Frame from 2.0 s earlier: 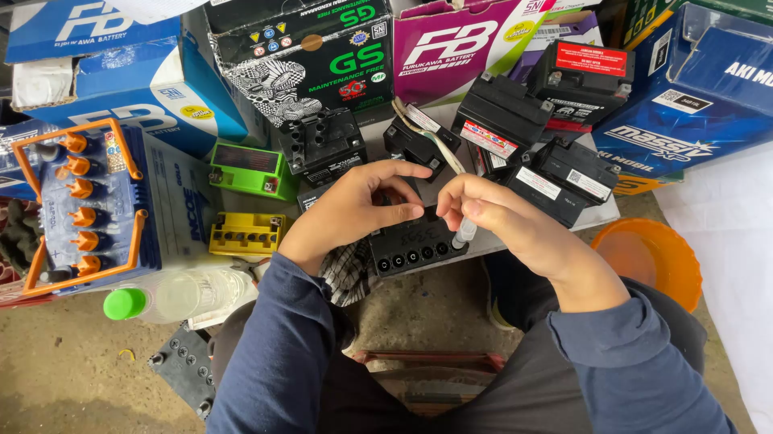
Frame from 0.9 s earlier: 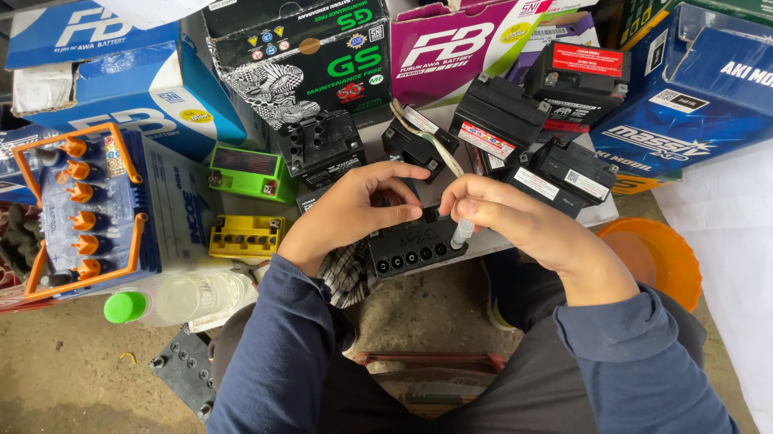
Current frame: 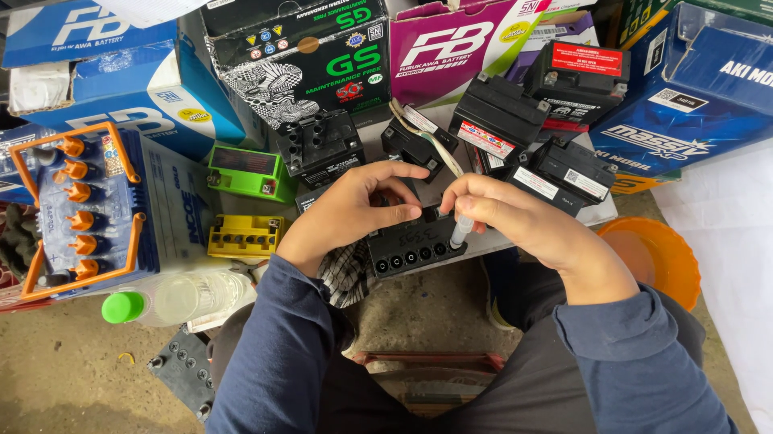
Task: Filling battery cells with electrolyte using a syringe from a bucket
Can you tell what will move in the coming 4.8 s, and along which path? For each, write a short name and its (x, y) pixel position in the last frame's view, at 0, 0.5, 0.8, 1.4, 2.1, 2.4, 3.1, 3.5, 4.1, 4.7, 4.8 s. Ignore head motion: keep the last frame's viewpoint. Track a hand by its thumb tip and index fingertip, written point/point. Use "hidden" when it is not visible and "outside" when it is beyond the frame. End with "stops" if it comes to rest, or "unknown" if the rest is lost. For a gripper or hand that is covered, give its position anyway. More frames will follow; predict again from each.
clear plastic syringe: (461, 230) (460, 230) (440, 263) (464, 312) (464, 312) hidden hidden hidden (432, 298) outside (759, 344)
left hand: (419, 214)/(428, 176) (419, 213)/(428, 175) (419, 214)/(428, 175) (417, 211)/(428, 174) (411, 207)/(424, 174) (404, 207)/(421, 178) (399, 190)/(415, 176) (390, 184)/(408, 171) (399, 205)/(425, 191) (576, 347)/(617, 364) (621, 370)/(669, 397)
right hand: (459, 203)/(447, 215) (455, 204)/(447, 217) (444, 219)/(455, 203) (446, 218)/(462, 227) (491, 270)/(503, 279) (442, 272)/(455, 275) (434, 283)/(438, 288) (419, 289)/(425, 290) (422, 308)/(433, 304) (709, 358)/(711, 340) (704, 346)/(701, 329)

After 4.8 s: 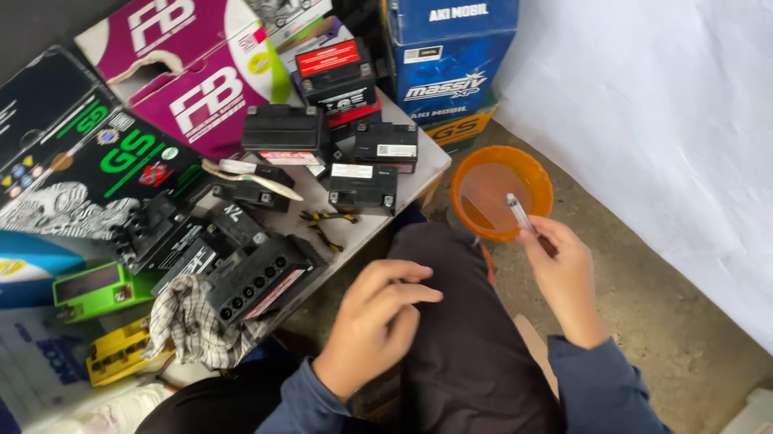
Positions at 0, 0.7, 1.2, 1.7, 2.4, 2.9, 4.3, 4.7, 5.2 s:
clear plastic syringe: (521, 216) (512, 205) (514, 205) (517, 204) (522, 209) (520, 211) (517, 200) (487, 175) (332, 245)
left hand: (406, 294)/(436, 296) (496, 273)/(505, 266) (491, 270)/(503, 261) (492, 267)/(504, 258) (492, 269)/(504, 260) (491, 270)/(503, 259) (480, 260)/(494, 247) (456, 217)/(467, 186) (362, 249)/(352, 206)
right hand: (524, 233)/(523, 220) (514, 217)/(512, 212) (516, 221)/(518, 214) (521, 219)/(517, 214) (528, 227)/(514, 211) (528, 232)/(514, 213) (522, 211)/(519, 203) (514, 180)/(508, 169) (399, 212)/(386, 206)

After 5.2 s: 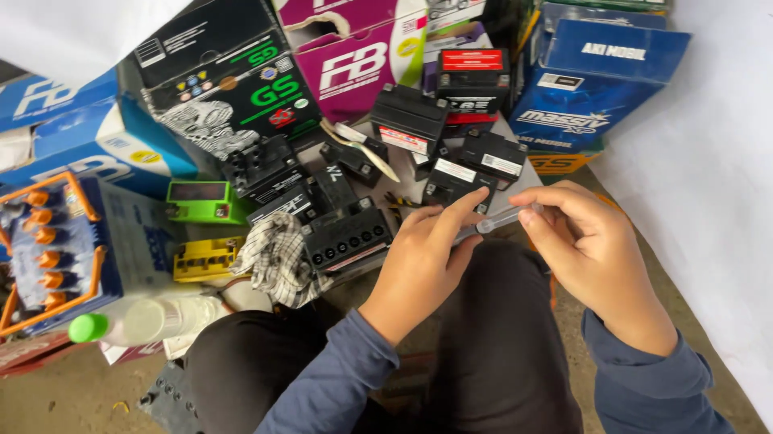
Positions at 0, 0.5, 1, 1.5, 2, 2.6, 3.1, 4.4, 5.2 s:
clear plastic syringe: (502, 218) (422, 203) (379, 168) (374, 176) (379, 196) (372, 189) (363, 201) (358, 208) (359, 210)
left hand: (469, 237)/(484, 194) (365, 246)/(352, 177) (327, 187)/(329, 162) (330, 194)/(335, 170) stops
right hand: (526, 214)/(513, 204) (403, 217)/(387, 214) (387, 144)/(375, 183) (362, 167)/(378, 204) (353, 188)/(385, 220) (344, 179)/(368, 215) (375, 184)/(380, 221) (359, 179)/(338, 193) (357, 190)/(341, 192)

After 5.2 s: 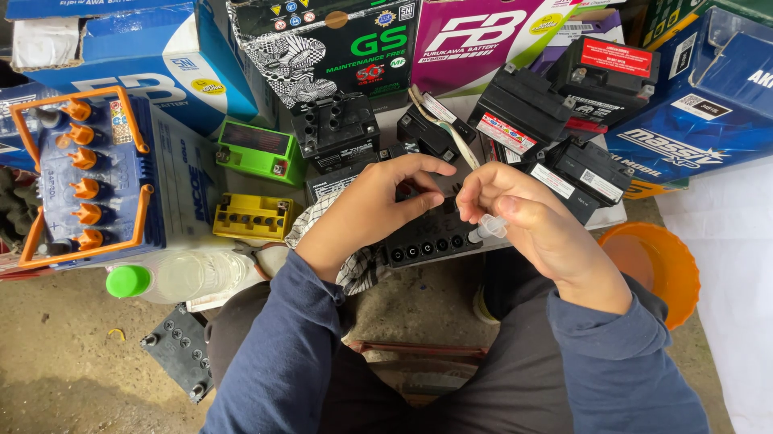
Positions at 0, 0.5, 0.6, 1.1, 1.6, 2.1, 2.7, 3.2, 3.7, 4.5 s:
clear plastic syringe: (487, 229) (486, 229) (485, 229) (486, 229) (485, 229) (485, 230) (485, 231) (496, 228) (501, 229) (504, 228)
left hand: (441, 199)/(453, 170) (441, 199)/(453, 169) (441, 200)/(453, 170) (441, 200)/(453, 170) (441, 200)/(453, 171) (440, 201)/(454, 171) (441, 201)/(453, 171) (453, 212)/(477, 188) (490, 249)/(506, 230) (489, 251)/(506, 232)
right hand: (499, 209)/(460, 198) (493, 211)/(459, 200) (493, 211)/(459, 200) (492, 212)/(460, 202) (490, 213)/(461, 203) (488, 214)/(464, 202) (488, 217)/(464, 205) (495, 233)/(491, 216) (498, 233)/(498, 220) (501, 232)/(505, 215)

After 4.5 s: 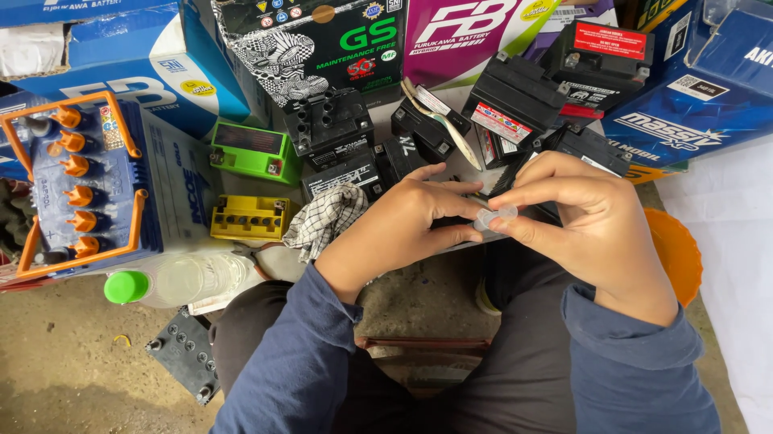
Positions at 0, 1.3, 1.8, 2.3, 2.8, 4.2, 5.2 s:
clear plastic syringe: (494, 218) (494, 222) (493, 224) (500, 217) (500, 211) (474, 225) (463, 229)
left hand: (480, 242)/(497, 222) (431, 218)/(465, 191) stops
right hand: (490, 222)/(494, 204) (495, 227)/(478, 221) (477, 247)/(473, 219) (494, 232)/(479, 208) (493, 221)/(483, 212) (463, 241)/(448, 228) (506, 225)/(456, 207)

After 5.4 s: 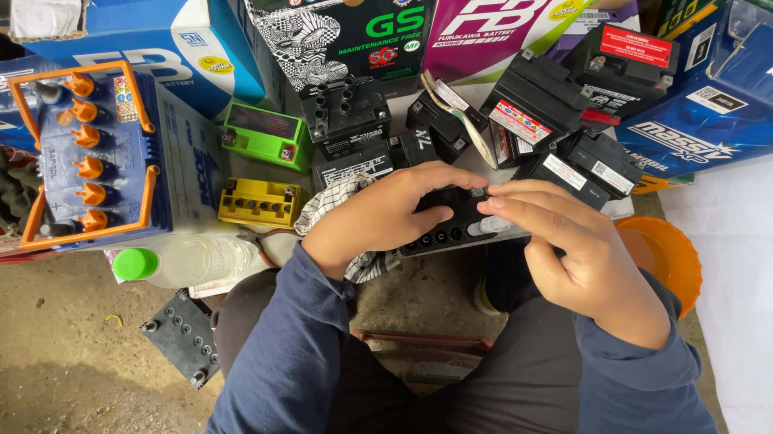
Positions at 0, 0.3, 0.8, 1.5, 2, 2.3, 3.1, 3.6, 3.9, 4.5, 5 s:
clear plastic syringe: (492, 224) (492, 223) (492, 221) (490, 222) (488, 224) (490, 225) (506, 225) (659, 169) (661, 208) (651, 278) (630, 277)
left hand: (449, 213)/(486, 184) (449, 213)/(487, 184) (449, 213)/(484, 185) (450, 214)/(489, 184) (449, 214)/(487, 183) (449, 211)/(488, 183) (449, 212)/(487, 184) (365, 167)/(398, 139) (421, 206)/(468, 224) (610, 373)/(642, 361) (616, 320)/(637, 315)
right hand: (539, 221)/(491, 204) (539, 216)/(490, 201) (538, 216)/(483, 200) (535, 219)/(479, 202) (489, 234)/(471, 207) (496, 234)/(480, 213) (512, 227)/(494, 212) (667, 172)/(691, 156) (666, 214)/(685, 208) (655, 286)/(667, 287) (638, 288)/(641, 282)

